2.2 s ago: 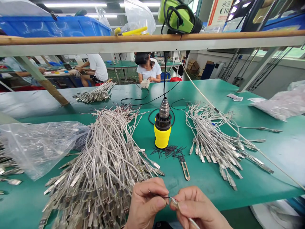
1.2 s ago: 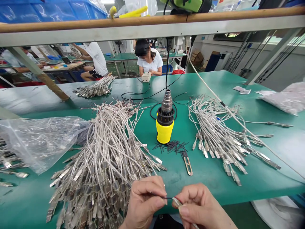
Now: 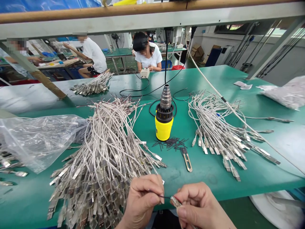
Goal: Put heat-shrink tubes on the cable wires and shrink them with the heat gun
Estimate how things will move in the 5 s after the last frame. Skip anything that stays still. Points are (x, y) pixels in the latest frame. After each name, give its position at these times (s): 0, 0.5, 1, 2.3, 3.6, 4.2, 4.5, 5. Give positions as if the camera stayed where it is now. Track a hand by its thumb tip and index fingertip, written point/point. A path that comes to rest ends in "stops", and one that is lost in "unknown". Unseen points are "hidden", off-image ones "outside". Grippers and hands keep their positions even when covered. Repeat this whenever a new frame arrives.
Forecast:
silver braided cable: (176, 202) (176, 203) (175, 202) (176, 205) (172, 207) (173, 207) (173, 204) (172, 196)
black heat-shrink tube: (158, 195) (158, 196) (157, 195) (156, 196) (156, 194) (159, 185) (160, 183) (161, 183)
left hand: (160, 198)/(164, 196) (164, 203)/(165, 197) (165, 202)/(165, 197) (162, 204)/(162, 199) (161, 199)/(162, 199) (163, 190)/(162, 198) (164, 187)/(161, 195) (164, 185)/(163, 191)
right hand: (176, 208)/(175, 210) (175, 208)/(176, 208) (175, 202)/(179, 216) (171, 211)/(173, 217) (171, 203)/(168, 215) (169, 203)/(166, 215) (170, 202)/(167, 213) (171, 192)/(168, 200)

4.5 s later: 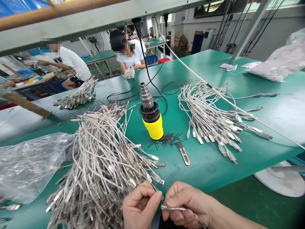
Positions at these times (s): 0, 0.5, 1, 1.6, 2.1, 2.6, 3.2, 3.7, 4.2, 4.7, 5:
silver braided cable: (171, 208) (168, 200) (175, 200) (173, 202) (172, 203) (171, 203) (169, 204) (169, 202) (175, 212) (174, 213) (173, 214)
black heat-shrink tube: (155, 189) (155, 189) (156, 199) (154, 200) (153, 197) (154, 197) (156, 191) (157, 188) (160, 200) (157, 201) (156, 200)
left hand: (159, 192)/(157, 202) (159, 190)/(159, 198) (160, 203)/(162, 199) (158, 204)/(160, 202) (154, 200)/(157, 203) (155, 200)/(156, 200) (161, 198)/(161, 202) (159, 193)/(163, 198) (153, 191)/(160, 198) (158, 207)/(160, 202) (159, 203)/(160, 204)
right hand: (167, 207)/(165, 219) (167, 196)/(165, 205) (173, 204)/(174, 210) (171, 204)/(174, 211) (170, 205)/(173, 211) (168, 205)/(174, 216) (166, 207)/(170, 215) (168, 211)/(169, 210) (173, 207)/(169, 218) (171, 209)/(171, 221) (171, 211)/(171, 225)

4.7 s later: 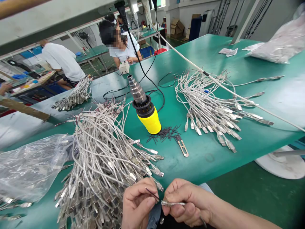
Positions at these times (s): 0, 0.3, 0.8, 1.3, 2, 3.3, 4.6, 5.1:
silver braided cable: (170, 204) (169, 204) (169, 204) (169, 203) (169, 199) (169, 198) (161, 189) (157, 190)
black heat-shrink tube: (152, 194) (151, 193) (153, 192) (153, 191) (154, 187) (155, 185) (153, 178) (148, 180)
left hand: (153, 200)/(155, 194) (154, 196)/(156, 197) (150, 194)/(153, 192) (152, 189)/(154, 194) (152, 185)/(152, 189) (158, 189)/(161, 194) (154, 179)/(155, 193) (146, 174)/(145, 189)
right hand: (167, 200)/(167, 212) (167, 202)/(167, 215) (169, 202)/(168, 213) (169, 199)/(168, 212) (169, 194)/(168, 206) (170, 196)/(169, 207) (161, 189)/(164, 198) (158, 191)/(159, 200)

